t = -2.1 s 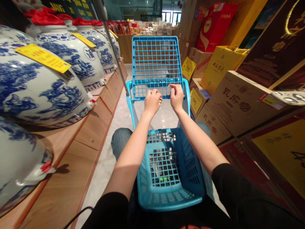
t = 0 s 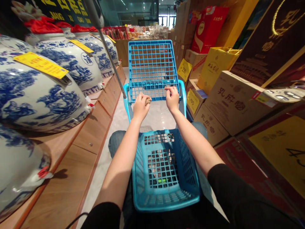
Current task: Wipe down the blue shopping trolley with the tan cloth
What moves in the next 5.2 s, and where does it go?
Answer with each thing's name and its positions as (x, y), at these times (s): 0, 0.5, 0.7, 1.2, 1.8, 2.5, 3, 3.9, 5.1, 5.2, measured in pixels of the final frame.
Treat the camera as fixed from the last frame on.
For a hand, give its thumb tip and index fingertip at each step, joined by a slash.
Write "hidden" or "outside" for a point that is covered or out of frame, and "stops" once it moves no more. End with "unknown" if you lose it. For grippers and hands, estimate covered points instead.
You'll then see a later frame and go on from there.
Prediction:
tan cloth: (147, 101) (146, 99) (137, 98) (140, 99) (140, 98) (150, 100) (143, 96) (141, 95) (151, 92) (155, 91)
left hand: (145, 104)/(149, 100) (143, 104)/(149, 101) (137, 102)/(143, 99) (139, 103)/(144, 100) (141, 102)/(146, 100) (149, 104)/(154, 103) (144, 103)/(150, 100) (144, 102)/(150, 102) (153, 100)/(159, 100) (156, 101)/(162, 102)

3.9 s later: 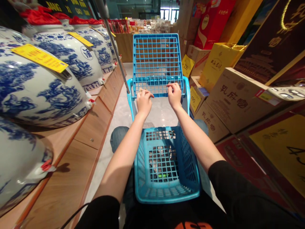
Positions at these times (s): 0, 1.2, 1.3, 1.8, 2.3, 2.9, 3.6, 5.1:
tan cloth: (142, 92) (152, 88) (157, 88) (164, 90) (147, 89) (145, 94) (150, 92) (177, 84)
left hand: (146, 99)/(152, 99) (154, 97)/(160, 97) (158, 97)/(163, 99) (163, 99)/(170, 98) (149, 98)/(155, 98) (144, 98)/(149, 96) (151, 95)/(147, 87) (145, 97)/(149, 94)
right hand: (170, 86)/(165, 88) (172, 86)/(168, 87) (172, 85)/(168, 87) (175, 84)/(170, 86) (171, 87)/(166, 88) (172, 88)/(167, 88) (155, 101)/(150, 89) (169, 90)/(166, 90)

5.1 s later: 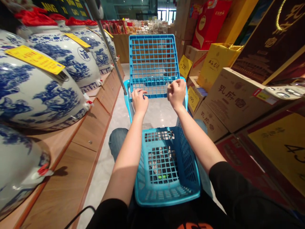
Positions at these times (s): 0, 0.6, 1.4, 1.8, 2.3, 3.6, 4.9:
tan cloth: (175, 84) (172, 84) (170, 82) (161, 86) (157, 88) (168, 80) (157, 83)
right hand: (168, 90)/(164, 90) (168, 91)/(164, 91) (167, 89)/(163, 89) (160, 93)/(156, 92) (157, 91)/(153, 91) (168, 84)/(164, 85) (155, 91)/(150, 89)

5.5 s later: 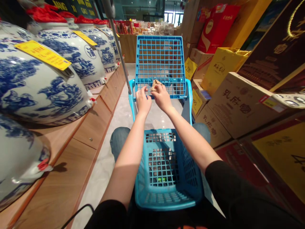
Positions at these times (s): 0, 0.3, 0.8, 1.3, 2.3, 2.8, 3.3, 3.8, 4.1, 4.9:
tan cloth: (156, 85) (174, 79) (172, 77) (174, 76) (156, 81) (157, 81) (167, 79) (172, 79) (151, 86) (175, 84)
left hand: (146, 98)/(148, 87) (143, 98)/(146, 87) (142, 98)/(145, 88) (143, 98)/(146, 90) (144, 98)/(149, 92) (146, 98)/(151, 92) (146, 97)/(151, 93) (146, 97)/(151, 94) (145, 98)/(149, 92) (144, 98)/(149, 92)
right hand: (155, 92)/(152, 93) (170, 86)/(165, 84) (172, 83)/(168, 79) (171, 81)/(167, 79) (156, 92)/(152, 86) (152, 96)/(149, 86) (162, 88)/(159, 81) (170, 85)/(164, 79) (152, 95)/(144, 93) (177, 87)/(170, 87)

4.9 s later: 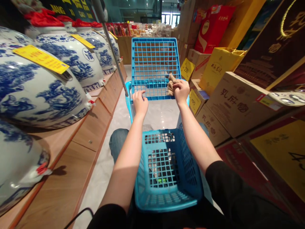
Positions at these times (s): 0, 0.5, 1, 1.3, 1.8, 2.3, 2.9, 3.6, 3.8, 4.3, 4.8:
tan cloth: (173, 85) (159, 90) (150, 90) (168, 89) (170, 88) (169, 93) (169, 93) (167, 94) (173, 82) (165, 79) (150, 86)
right hand: (175, 88)/(168, 88) (163, 91)/(160, 96) (153, 96)/(148, 100) (169, 91)/(164, 94) (174, 86)/(170, 88) (172, 88)/(167, 89) (174, 89)/(169, 90) (170, 90)/(165, 91) (174, 85)/(172, 76) (156, 93)/(151, 85) (152, 97)/(142, 94)

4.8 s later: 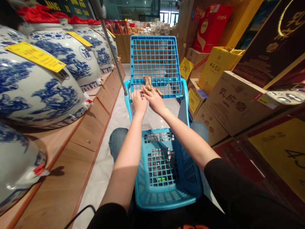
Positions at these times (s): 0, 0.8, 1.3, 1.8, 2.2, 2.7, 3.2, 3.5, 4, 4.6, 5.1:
tan cloth: (150, 85) (168, 75) (156, 78) (144, 80) (153, 73) (155, 67) (151, 73) (149, 84) (151, 90) (137, 85) (139, 90)
left hand: (142, 98)/(145, 92) (142, 101)/(141, 91) (141, 100)/(140, 91) (140, 99)/(140, 91) (141, 99)/(141, 91) (138, 98)/(140, 89) (136, 98)/(138, 89) (140, 95)/(140, 87) (152, 97)/(153, 83) (140, 91)/(144, 86) (142, 98)/(144, 89)
right hand: (151, 96)/(142, 93) (165, 88)/(158, 81) (156, 90)/(148, 86) (147, 89)/(141, 89) (153, 85)/(147, 85) (155, 80)/(149, 73) (153, 88)/(145, 84) (151, 95)/(144, 93) (153, 97)/(151, 80) (149, 99)/(151, 81) (157, 89)/(160, 77)

